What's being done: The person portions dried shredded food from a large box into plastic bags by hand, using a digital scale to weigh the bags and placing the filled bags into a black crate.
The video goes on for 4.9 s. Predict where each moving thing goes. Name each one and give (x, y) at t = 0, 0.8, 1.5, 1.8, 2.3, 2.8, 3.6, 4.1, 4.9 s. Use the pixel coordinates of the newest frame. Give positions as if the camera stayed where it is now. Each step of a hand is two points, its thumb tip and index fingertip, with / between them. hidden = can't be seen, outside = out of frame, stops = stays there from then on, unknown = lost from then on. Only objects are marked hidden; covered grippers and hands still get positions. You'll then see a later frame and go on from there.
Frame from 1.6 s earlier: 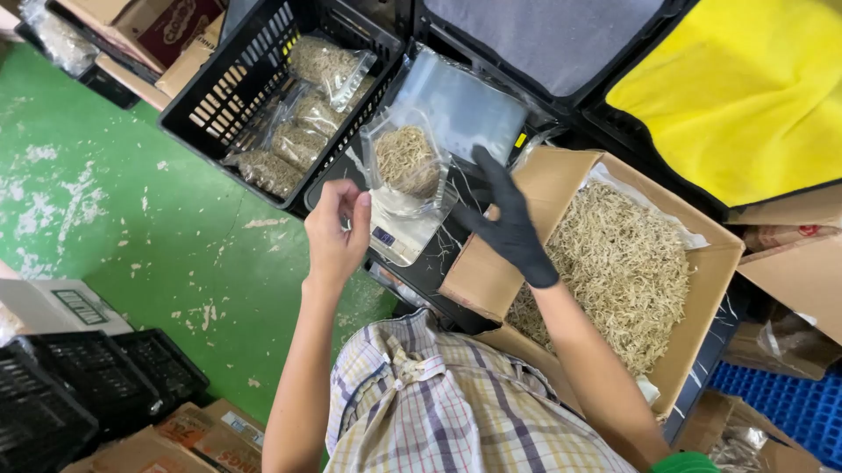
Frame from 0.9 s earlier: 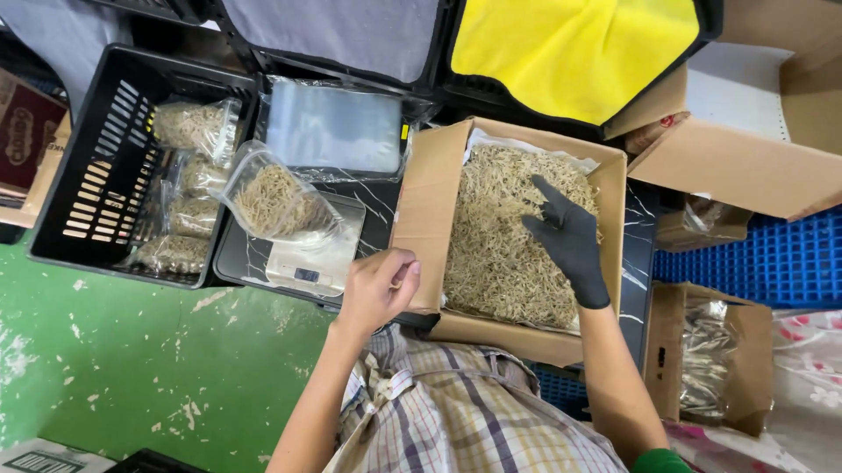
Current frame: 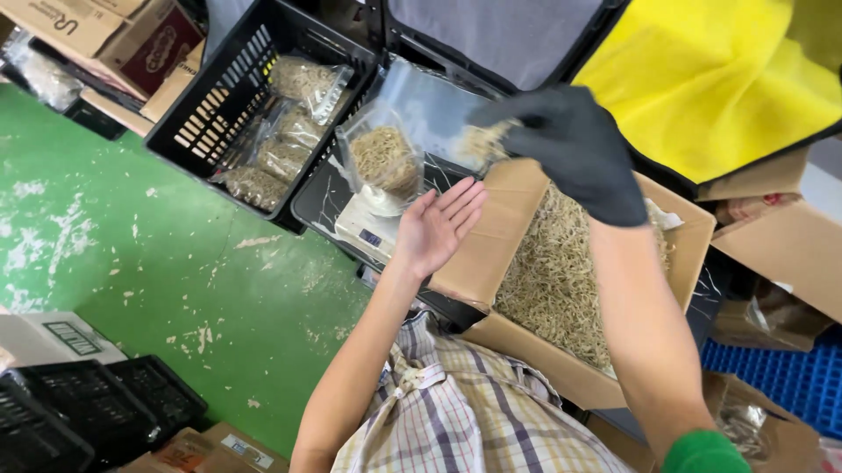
clear zip bag of dried shreds: (384, 160) (384, 160) (384, 160) (384, 160) (386, 176) (379, 186) (396, 165) (413, 176) (407, 188)
left hand: (437, 191)/(472, 181) (424, 227)/(448, 221) (498, 232)/(517, 234) (484, 226)/(500, 229) (367, 164)/(362, 182) (359, 161)/(365, 182) (371, 131)/(386, 130) (340, 127)/(364, 133) (335, 144)/(363, 153)
right hand: (501, 136)/(473, 116) (400, 126)/(393, 124) (558, 247)/(559, 227) (561, 229)/(563, 209) (377, 159)/(375, 155) (386, 180)/(388, 167) (432, 161)/(441, 156) (458, 140)/(449, 133) (432, 152)/(437, 138)

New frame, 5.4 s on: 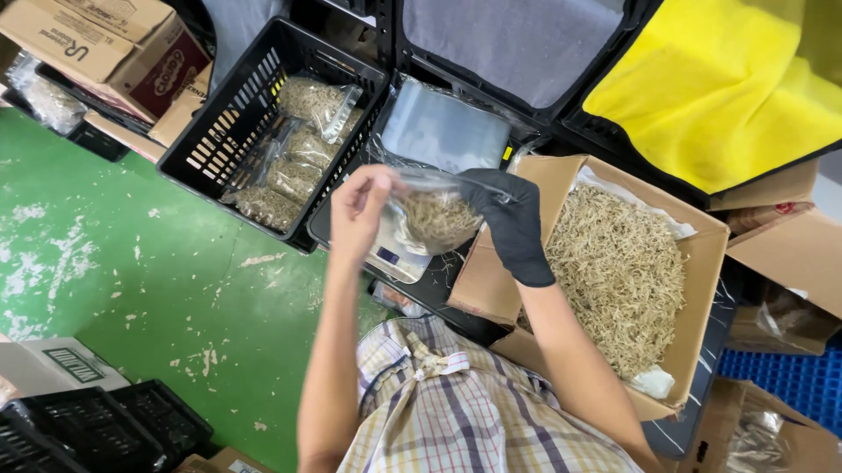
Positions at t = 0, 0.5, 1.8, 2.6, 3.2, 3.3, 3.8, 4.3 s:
clear zip bag of dried shreds: (435, 214) (426, 259) (311, 116) (289, 132) stops
clear zip bag: hidden hidden hidden (444, 93) (612, 268) (612, 264) (642, 233) (637, 254)
left hand: (389, 177)/(401, 178) (393, 230)/(391, 236) (261, 159)/(260, 157) (361, 191)/(350, 157) (525, 267)/(531, 264) (541, 288)/(544, 289) (588, 329)/(581, 339) (578, 308)/(567, 321)
right hand: (459, 187)/(460, 176) (442, 227)/(435, 213) (331, 27)/(317, 24) (454, 129)/(465, 134) (643, 196)/(625, 184) (647, 194)/(630, 187) (583, 316)/(579, 303) (605, 301)/(600, 313)

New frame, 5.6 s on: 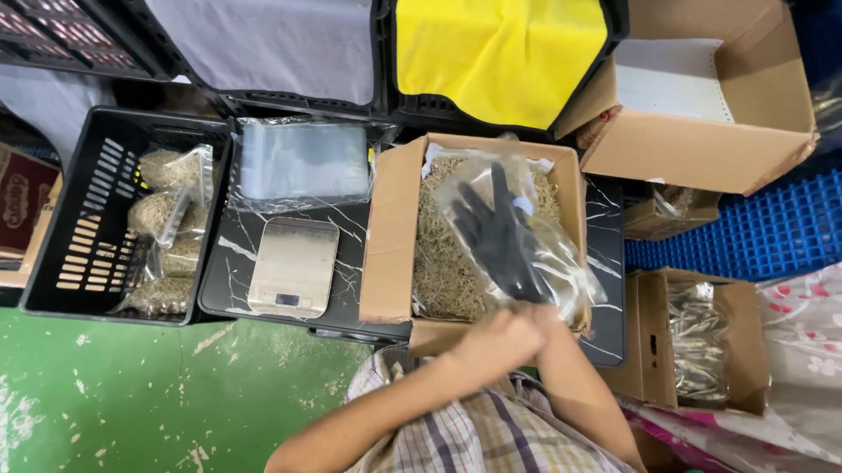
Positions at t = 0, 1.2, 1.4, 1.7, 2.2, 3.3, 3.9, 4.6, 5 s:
clear zip bag: (516, 236) (505, 263) (513, 269) (455, 246) (431, 270) (395, 296) (423, 320) (433, 229) (440, 225)
left hand: (535, 327)/(529, 335) (446, 222)/(451, 235) (451, 221)/(455, 233) (372, 207)/(376, 222) (361, 245)/(362, 240) (448, 363)/(477, 268) (447, 352)/(468, 252) (448, 257)/(393, 171) (458, 249)/(413, 184)
right hand: (491, 270)/(493, 262) (479, 289)/(491, 236) (476, 301)/(487, 238) (474, 313)/(484, 236) (521, 255)/(481, 256) (432, 337)/(423, 279) (442, 326)/(430, 286) (506, 286)/(488, 239) (510, 250)/(507, 199)

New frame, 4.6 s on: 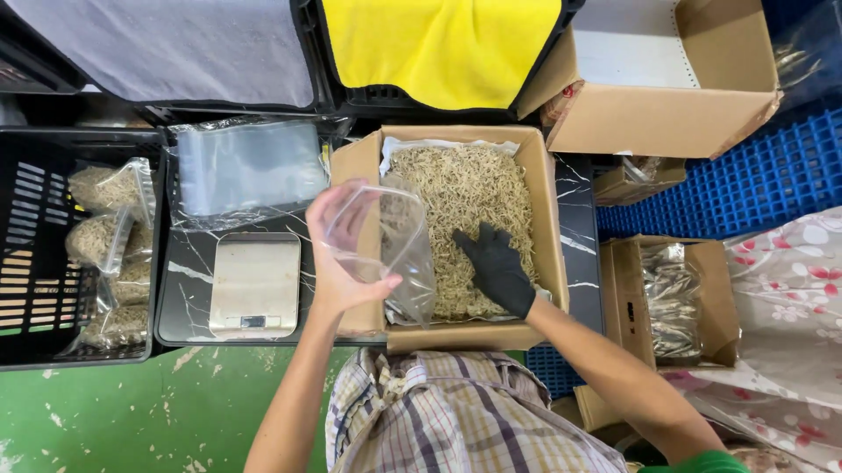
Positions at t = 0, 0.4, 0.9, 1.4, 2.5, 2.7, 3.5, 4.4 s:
clear zip bag: (388, 250) (397, 241) (413, 242) (472, 251) (474, 256) (475, 258) (483, 247) (482, 248)
handful of dried shreds: hidden (472, 220) (500, 215) (483, 215) (487, 210) hidden hidden hidden
left hand: (408, 279)/(335, 189) (420, 263)/(361, 199) (440, 278)/(392, 200) (504, 287)/(463, 203) (505, 278)/(465, 212) (506, 279)/(468, 212) (505, 282)/(477, 212) (512, 287)/(479, 214)
right hand: (481, 278)/(457, 232) (479, 247)/(471, 192) (505, 247)/(487, 186) (523, 220)/(453, 178) (502, 231)/(443, 161) (505, 236)/(444, 159) (483, 195)/(492, 168) (483, 218)/(493, 209)

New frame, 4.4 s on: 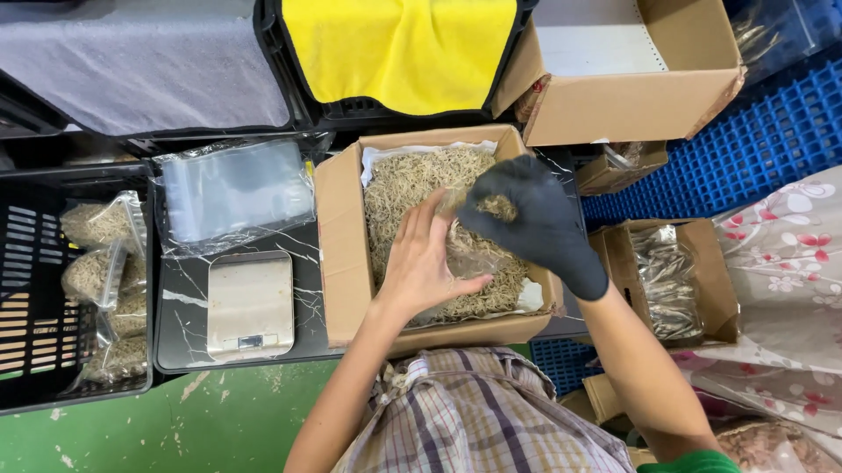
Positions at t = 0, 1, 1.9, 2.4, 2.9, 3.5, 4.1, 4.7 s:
clear zip bag: (463, 246) (452, 247) (443, 250) (436, 254) (401, 253) (423, 238) (453, 229) (453, 248)
handful of dried shreds: hidden hidden hidden hidden hidden (495, 179) (462, 202) hidden
left hand: (497, 281)/(458, 212) (477, 287)/(439, 235) (476, 289)/(439, 237) (467, 292)/(423, 235) (437, 292)/(373, 237) (461, 268)/(399, 219) (486, 271)/(433, 219) (489, 279)/(437, 225)
right hand: (461, 216)/(469, 206) (445, 210)/(436, 198) (460, 248)/(454, 227) (447, 253)/(448, 236) (465, 258)/(459, 204) (485, 208)/(491, 142) (461, 222)/(436, 162) (443, 238)/(453, 235)

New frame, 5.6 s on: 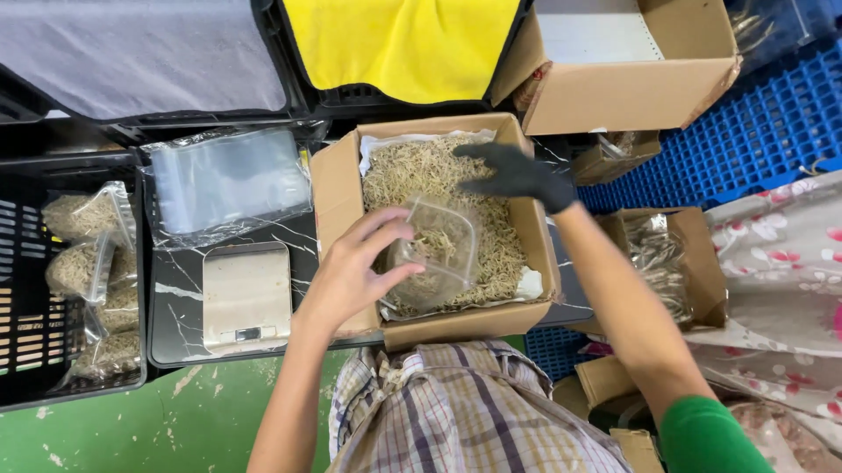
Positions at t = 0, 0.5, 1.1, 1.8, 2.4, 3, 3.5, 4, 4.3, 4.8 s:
clear zip bag: (434, 252) (424, 253) (443, 249) (449, 250) (454, 248) (445, 257) (431, 250) (438, 264) (432, 271) (368, 268)
handful of dried shreds: hidden (441, 195) (479, 197) (462, 209) (462, 205) hidden hidden hidden hidden hidden
left hand: (418, 270)/(415, 243) (429, 278)/(391, 244) (457, 252)/(422, 216) (456, 249)/(424, 213) (465, 248)/(439, 212) (440, 244)/(428, 245) (432, 240)/(421, 240) (441, 254)/(432, 254) (421, 265)/(421, 276) (349, 255)/(350, 250)
right hand: (459, 191)/(450, 149) (437, 210)/(425, 180) (492, 216)/(441, 176) (465, 208)/(424, 189) (468, 165)/(467, 163) (435, 234)/(438, 229) (469, 258)/(432, 226) (441, 260)/(462, 249) (429, 268)/(444, 267) (410, 236)/(376, 239)

